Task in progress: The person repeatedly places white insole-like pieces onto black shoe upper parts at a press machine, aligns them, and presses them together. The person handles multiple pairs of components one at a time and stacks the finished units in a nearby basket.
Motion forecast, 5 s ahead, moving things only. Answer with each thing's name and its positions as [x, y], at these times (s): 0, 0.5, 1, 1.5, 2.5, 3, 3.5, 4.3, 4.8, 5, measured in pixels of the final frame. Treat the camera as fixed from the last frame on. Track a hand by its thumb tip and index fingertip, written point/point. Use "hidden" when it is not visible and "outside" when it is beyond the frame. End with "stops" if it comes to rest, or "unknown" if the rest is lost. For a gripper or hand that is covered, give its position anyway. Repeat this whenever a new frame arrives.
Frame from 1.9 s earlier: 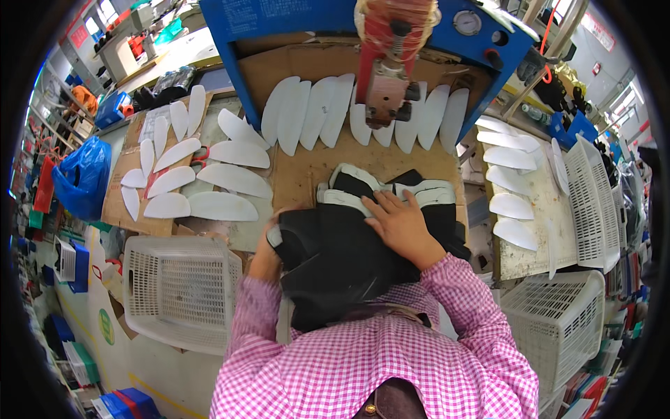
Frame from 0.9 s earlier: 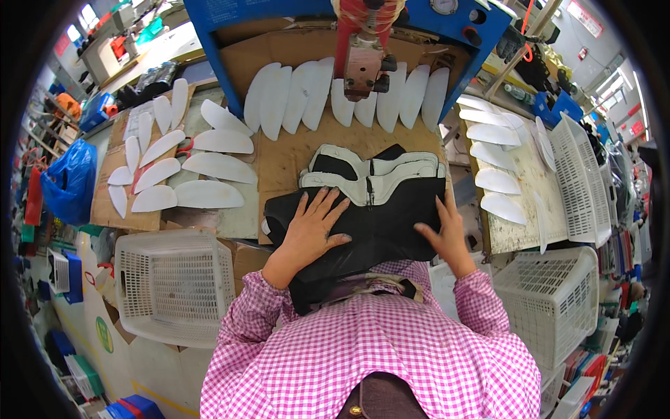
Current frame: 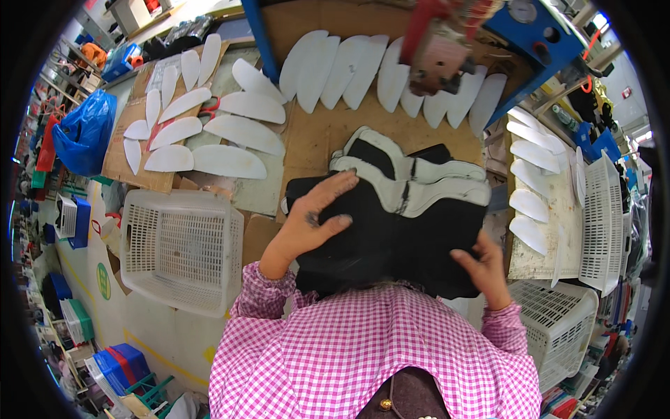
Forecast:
black shoe upper with white collar: [393, 239] [392, 187] [384, 186] [385, 151] [359, 133] [434, 140] [350, 109] [430, 137] [337, 101] [408, 114]
left hand: [349, 221]/[354, 183] [303, 267]/[340, 248] [311, 190]/[310, 171] [313, 160]/[303, 143] [245, 173]/[247, 158] [349, 128]/[355, 125] [238, 113]/[248, 106] [341, 125]/[336, 114] [223, 120]/[220, 106] [308, 102]/[302, 94]
right hand: [452, 251]/[458, 225] [464, 204]/[464, 176] [457, 199]/[459, 169] [480, 183]/[482, 173] [471, 118]/[465, 112] [533, 169]/[530, 159] [464, 117]/[459, 108] [528, 163]/[526, 154] [461, 103]/[456, 93] [518, 132]/[515, 122]

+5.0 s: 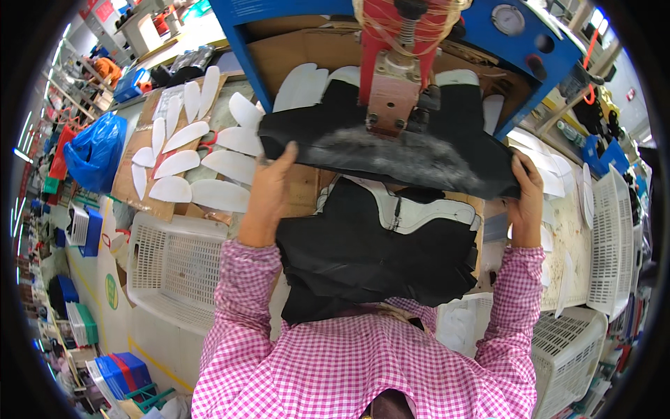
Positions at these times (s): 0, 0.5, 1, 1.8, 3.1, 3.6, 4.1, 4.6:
black shoe upper with white collar: [393, 149] [325, 155] [414, 184] [394, 238] [394, 238] [394, 238] [371, 235] [380, 225]
white curved insert piece: [544, 274] [544, 274] [551, 275] [558, 275] [359, 371] [311, 380] [453, 279] [462, 279]
left hand: [290, 142]/[287, 133] [217, 170]/[218, 154] [318, 184]/[313, 168] [194, 208]/[196, 199] [377, 222]/[377, 199] [367, 223]/[392, 214] [325, 269]/[337, 261] [353, 235]/[351, 230]
right hand: [514, 159]/[511, 148] [454, 154]/[450, 142] [532, 220]/[534, 208] [509, 265]/[513, 265] [408, 343]/[410, 317] [421, 331]/[452, 203] [495, 265]/[479, 218] [487, 268]/[470, 219]

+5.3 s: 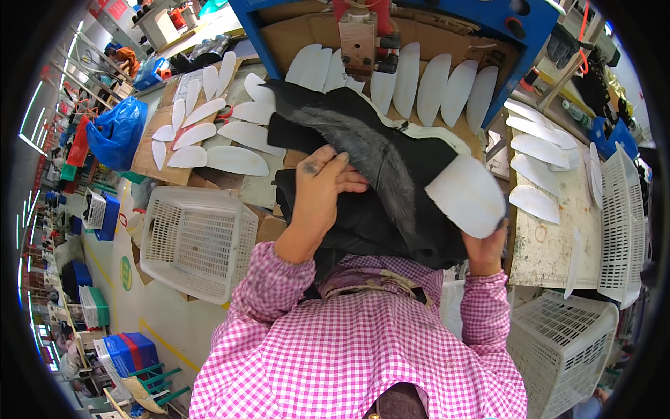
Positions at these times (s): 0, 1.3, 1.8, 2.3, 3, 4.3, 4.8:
black shoe upper with white collar: [382, 162] [355, 170] [354, 156] [352, 158] [353, 150] [361, 177] [363, 184]
white curved insert piece: [466, 195] [349, 203] [365, 204] [355, 198] [337, 180] [357, 199] [359, 205]
left hand: [345, 154]/[350, 156] [334, 199]/[339, 204] [357, 206]/[364, 183] [362, 200]/[362, 180] [304, 160]/[303, 145] [337, 199]/[335, 195] [344, 203]/[337, 182]
right hand: [507, 206]/[481, 176] [384, 219]/[359, 192] [388, 211]/[354, 181] [374, 219]/[346, 193] [461, 219]/[503, 165] [397, 221]/[400, 184] [354, 236]/[358, 200]

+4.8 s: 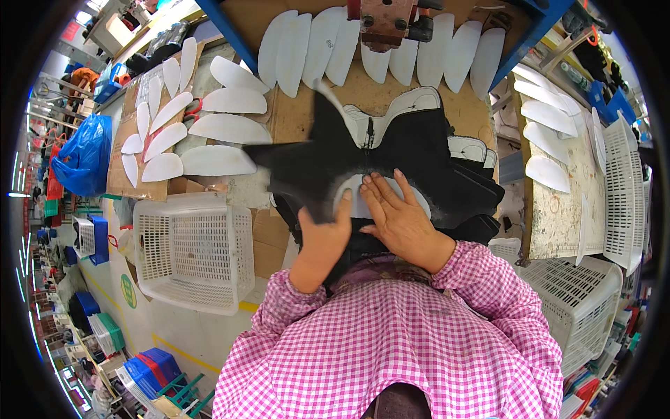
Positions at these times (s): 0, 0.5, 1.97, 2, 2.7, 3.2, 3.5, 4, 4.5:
black shoe upper with white collar: [368, 168] [416, 172] [257, 201] [253, 202] [227, 318] [180, 252] [224, 217] [217, 241] [217, 241]
white curved insert piece: [372, 196] hidden [268, 225] [262, 229] hidden hidden hidden hidden hidden
left hand: [354, 197]/[344, 174] [407, 205]/[411, 177] [247, 245]/[234, 231] [255, 244]/[238, 231] [174, 314]/[184, 299] [173, 260]/[171, 248] [238, 248]/[237, 237] [215, 263]/[230, 241] [326, 232]/[325, 201]
right hand: [368, 230]/[368, 190] [389, 257]/[387, 241] [282, 231]/[276, 202] [280, 236]/[270, 198] [237, 281]/[205, 302] [311, 293]/[277, 255] [349, 280]/[324, 244] [414, 182]/[430, 157] [426, 161]/[439, 124]

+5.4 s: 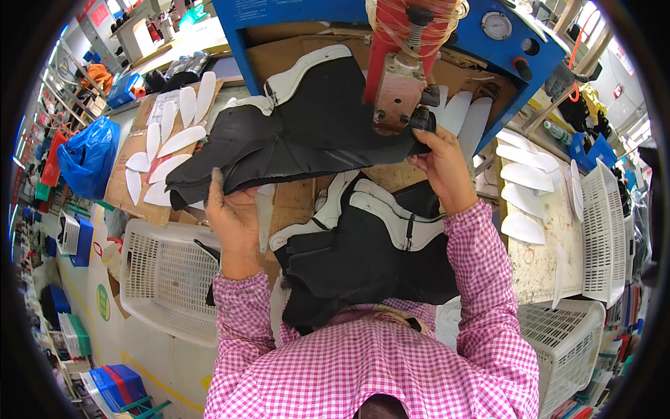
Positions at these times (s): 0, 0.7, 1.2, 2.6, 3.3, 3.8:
black shoe upper with white collar: [298, 136] [386, 175] [390, 162] [324, 140] [331, 136] [401, 192]
left hand: [212, 173]/[221, 155] [289, 162]/[312, 151] [297, 133]/[317, 130] [226, 151]/[232, 139] [229, 139]/[236, 129] [308, 172]/[322, 162]
right hand: [418, 127]/[409, 127] [501, 203]/[495, 193] [489, 192]/[486, 184] [451, 155]/[449, 136] [450, 154]/[449, 136] [512, 233]/[512, 209]

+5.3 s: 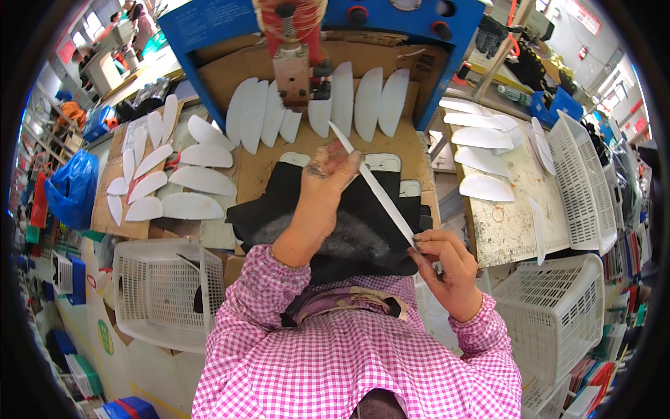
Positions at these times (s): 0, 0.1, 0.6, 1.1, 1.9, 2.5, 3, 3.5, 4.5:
black shoe upper with white collar: [340, 225] [340, 225] [340, 225] [329, 225] [325, 214] [306, 206] [307, 202] [303, 190] [286, 188]
white curved insert piece: [375, 186] [357, 190] [321, 241] [394, 204] [350, 220] [307, 222] [305, 222] [308, 228] [282, 217]
left hand: [352, 153]/[347, 143] [325, 157]/[325, 148] [319, 219]/[343, 195] [289, 255]/[302, 252] [286, 225]/[287, 237] [280, 219]/[283, 231] [282, 230]/[291, 212] [309, 224]/[305, 213] [257, 215]/[250, 201]
right hand: [419, 252]/[423, 244] [408, 255]/[407, 246] [383, 260]/[350, 170] [429, 200]/[418, 164] [401, 232]/[395, 212] [345, 233]/[328, 221] [345, 241]/[323, 225] [316, 226]/[287, 212] [375, 212]/[373, 183]

